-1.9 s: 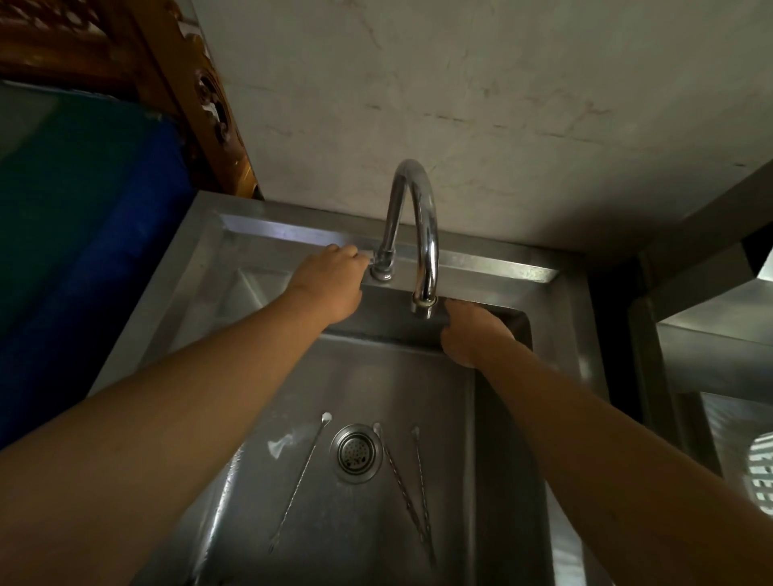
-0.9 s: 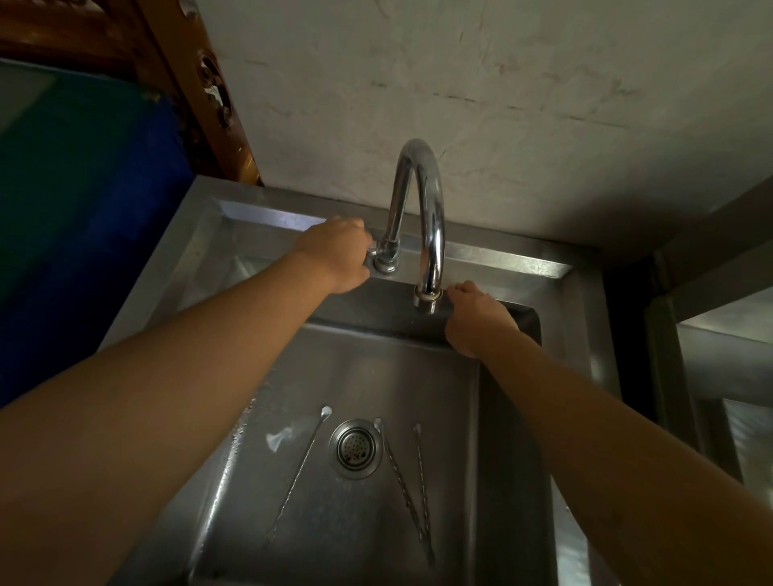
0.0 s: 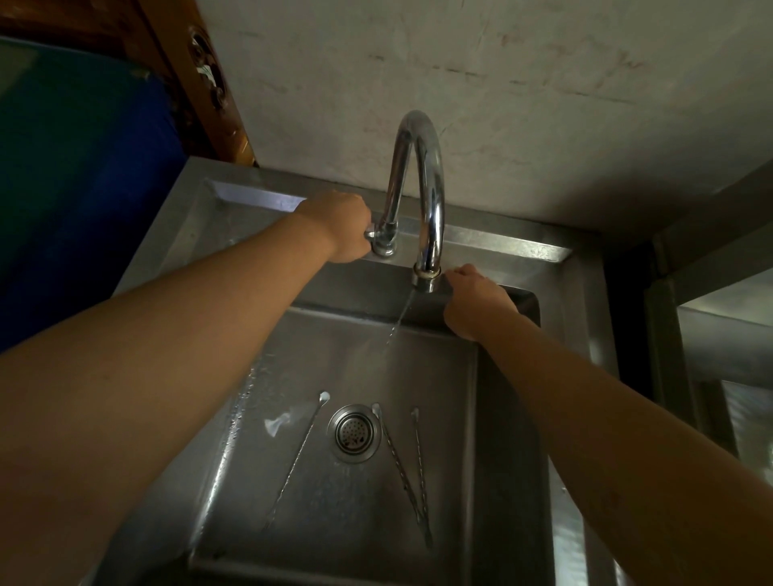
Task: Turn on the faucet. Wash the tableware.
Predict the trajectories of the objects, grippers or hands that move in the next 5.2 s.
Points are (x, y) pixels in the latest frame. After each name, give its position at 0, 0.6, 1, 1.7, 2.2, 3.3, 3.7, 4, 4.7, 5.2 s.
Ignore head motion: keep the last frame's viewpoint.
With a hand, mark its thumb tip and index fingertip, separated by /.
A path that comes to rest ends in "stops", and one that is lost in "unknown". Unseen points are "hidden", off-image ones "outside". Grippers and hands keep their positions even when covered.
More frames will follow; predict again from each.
twisted steel bar spoon with fork end: (297, 459) (297, 459) (301, 457) (305, 470) (347, 465) (354, 475) (329, 493) (318, 473) (335, 444) (338, 457)
twisted steel bar spoon with fork end: (401, 469) (401, 469) (401, 469) (409, 465) (415, 460) (376, 498) (329, 501) (317, 478) (335, 448) (337, 460)
twisted steel bar spoon with fork end: (422, 476) (422, 476) (421, 473) (414, 473) (420, 471) (430, 503) (390, 476) (347, 427) (361, 405) (363, 412)
left hand: (363, 241)/(357, 242) (345, 302)/(324, 283) (320, 457)/(308, 457) (315, 443)/(311, 451) (348, 444)/(350, 450) (360, 450)/(376, 468) (350, 430)/(351, 466) (351, 417)/(334, 439) (365, 384)/(373, 390) (365, 399)/(376, 399)
right hand: (451, 311)/(447, 278) (450, 328)/(451, 306) (416, 461)/(427, 466) (400, 470)/(405, 469) (402, 433)/(399, 441) (430, 433)/(409, 463) (391, 397)/(371, 408) (355, 371)/(347, 380) (376, 344)/(369, 357) (390, 332)/(384, 340)

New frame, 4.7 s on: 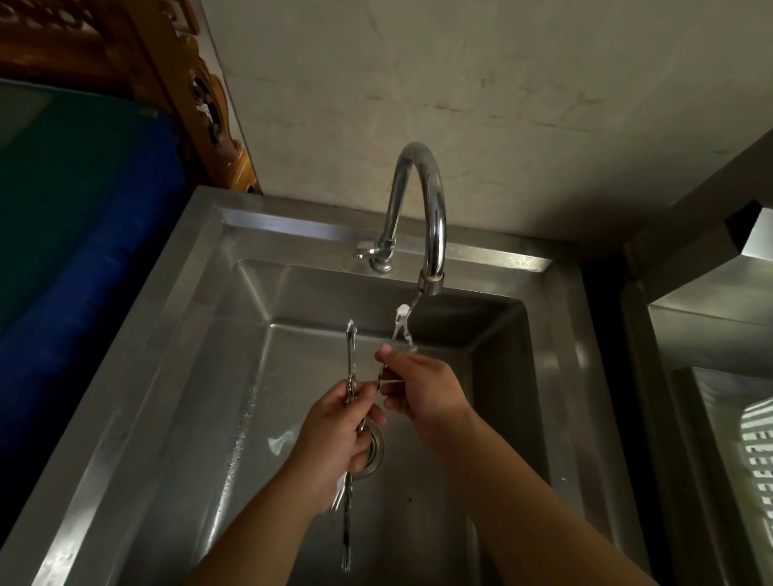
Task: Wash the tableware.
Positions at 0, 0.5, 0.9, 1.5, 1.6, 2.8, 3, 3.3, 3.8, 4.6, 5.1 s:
twisted steel bar spoon with fork end: (349, 445) (352, 457) (346, 457) (344, 460) (342, 459) (341, 443) (341, 443) (339, 438) (345, 433) (364, 437) (366, 429)
twisted steel bar spoon with fork end: (350, 447) (352, 459) (346, 460) (344, 462) (343, 461) (342, 445) (342, 444) (340, 439) (346, 434) (365, 440) (367, 431)
twisted steel bar spoon with fork end: (371, 408) (373, 415) (366, 415) (363, 416) (363, 414) (368, 404) (367, 405) (366, 401) (372, 398) (396, 401) (452, 456)
left hand: (374, 387)/(382, 392) (375, 401)/(385, 401) (370, 401)/(380, 402) (370, 401)/(377, 403) (371, 399)/(378, 403) (367, 395)/(379, 392) (368, 399)/(377, 395) (366, 392)/(374, 389) (370, 389)/(379, 386) (379, 379)/(399, 384) (382, 381)/(400, 378)
right hand: (382, 350)/(375, 363) (394, 339)/(388, 347) (389, 333)/(388, 335) (408, 316)/(391, 330) (395, 324)/(388, 331) (394, 323)/(390, 321) (400, 311)/(389, 323) (404, 312)/(396, 313) (396, 316)/(399, 308) (450, 305)/(437, 315) (406, 328)/(409, 347)

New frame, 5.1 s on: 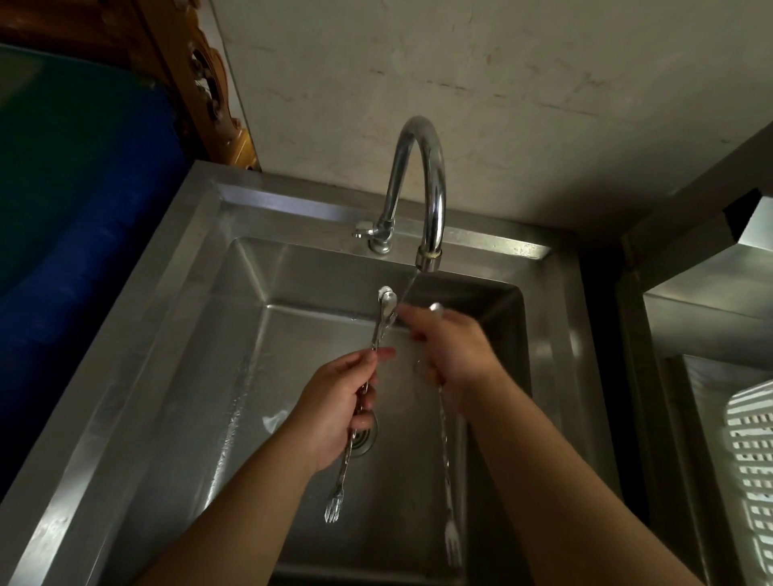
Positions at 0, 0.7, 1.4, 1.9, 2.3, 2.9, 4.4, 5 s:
twisted steel bar spoon with fork end: (360, 405) (352, 401) (338, 412) (333, 406) (336, 408) (343, 404) (349, 407) (361, 400)
twisted steel bar spoon with fork end: (361, 407) (362, 388) (361, 397) (356, 394) (358, 387) (362, 388) (369, 388) (401, 362)
twisted steel bar spoon with fork end: (443, 433) (416, 405) (432, 380) (432, 373) (425, 370) (425, 381) (412, 383) (429, 399)
left hand: (377, 359)/(395, 357) (369, 356)/(373, 359) (369, 378)/(336, 388) (361, 372)/(334, 381) (364, 366)/(334, 377) (374, 371)/(380, 364) (378, 367)/(387, 367) (382, 359)/(404, 367)
right hand: (402, 307)/(404, 326) (378, 309)/(379, 323) (397, 305)/(403, 301) (412, 290)/(401, 304) (399, 294)/(393, 301) (387, 310)/(393, 297) (391, 292)/(386, 314) (449, 272)/(426, 303)

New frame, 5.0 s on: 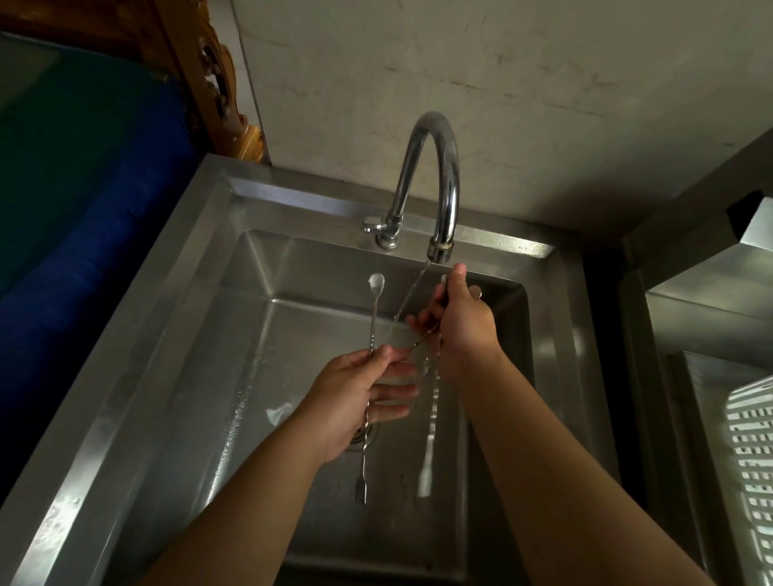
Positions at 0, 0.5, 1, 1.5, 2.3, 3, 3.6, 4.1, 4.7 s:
twisted steel bar spoon with fork end: (370, 389) (372, 392) (375, 387) (381, 378) (390, 398) (383, 391) stops
twisted steel bar spoon with fork end: (408, 353) (444, 406) (446, 408) (439, 405) (448, 420) (442, 404) (445, 404) (428, 402) (440, 409)
twisted steel bar spoon with fork end: (436, 389) (439, 397) (444, 400) (436, 397) (446, 412) (441, 398) (445, 400) (427, 398) (439, 404)
left hand: (391, 349)/(412, 357) (379, 327)/(412, 350) (385, 337)/(412, 343) (394, 328)/(412, 330) (400, 343)/(415, 348) (396, 342)/(407, 347) (394, 337)/(405, 342) (399, 339)/(409, 344) (398, 343)/(400, 344)
right hand: (457, 266)/(435, 295) (444, 282)/(413, 306) (427, 288)/(407, 312) (391, 300)/(398, 321) (394, 309)/(402, 333) (406, 280)/(394, 319) (392, 305)/(396, 324) (408, 277)/(394, 316) (396, 312)/(398, 323)

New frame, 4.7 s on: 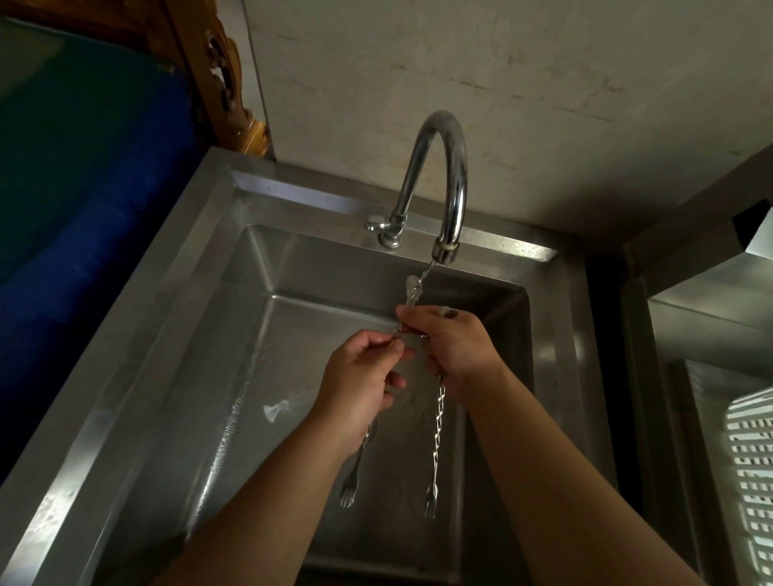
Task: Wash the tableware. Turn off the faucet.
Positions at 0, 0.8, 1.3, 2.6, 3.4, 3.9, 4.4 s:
twisted steel bar spoon with fork end: (383, 389) (385, 388) (383, 385) (397, 382) (414, 374) (461, 375) (459, 362)
twisted steel bar spoon with fork end: (440, 411) (435, 397) (441, 391) (398, 384) (415, 376) (462, 377) (462, 363)
twisted steel bar spoon with fork end: (438, 406) (433, 395) (438, 390) (396, 382) (417, 373) (463, 376) (463, 360)
left hand: (399, 343)/(401, 344) (403, 348)/(406, 351) (401, 341)/(404, 344) (402, 337)/(424, 344) (423, 334)/(437, 339) (428, 262)/(431, 299) (375, 275)/(370, 215)
right hand: (398, 311)/(400, 323) (410, 281)/(409, 309) (402, 286)/(405, 302) (410, 274)/(396, 277) (434, 332)/(403, 337) (456, 357)/(435, 359) (458, 344)/(443, 348)

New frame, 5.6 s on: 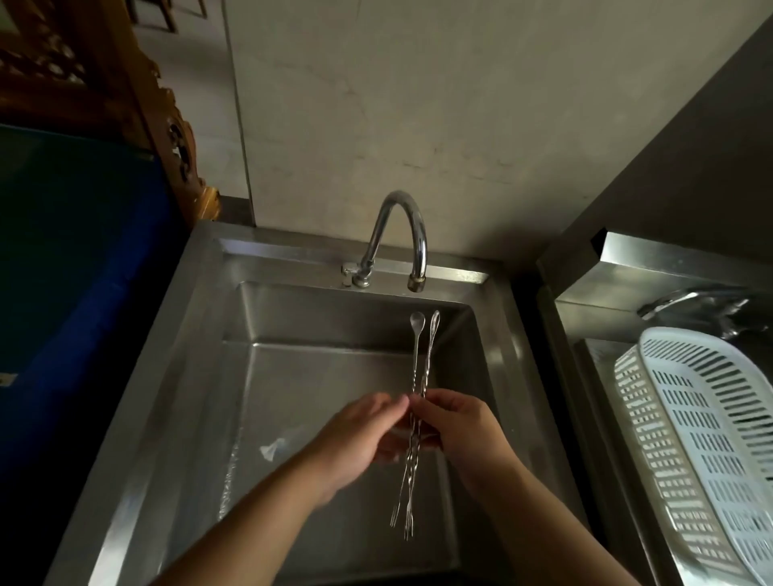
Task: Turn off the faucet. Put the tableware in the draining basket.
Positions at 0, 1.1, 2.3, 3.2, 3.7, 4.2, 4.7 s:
twisted steel bar spoon with fork end: (408, 418) (728, 585) outside outside outside outside outside
twisted steel bar spoon with fork end: (420, 424) outside outside outside outside (714, 472) (729, 482)
twisted steel bar spoon with fork end: (423, 423) outside (730, 470) outside stops
left hand: (404, 405)/(413, 414) outside/(736, 535) outside outside outside outside outside
right hand: (408, 401)/(398, 410) (734, 549)/(710, 555) (727, 453)/(718, 448) outside outside (724, 478)/(713, 474) (740, 478)/(732, 475)

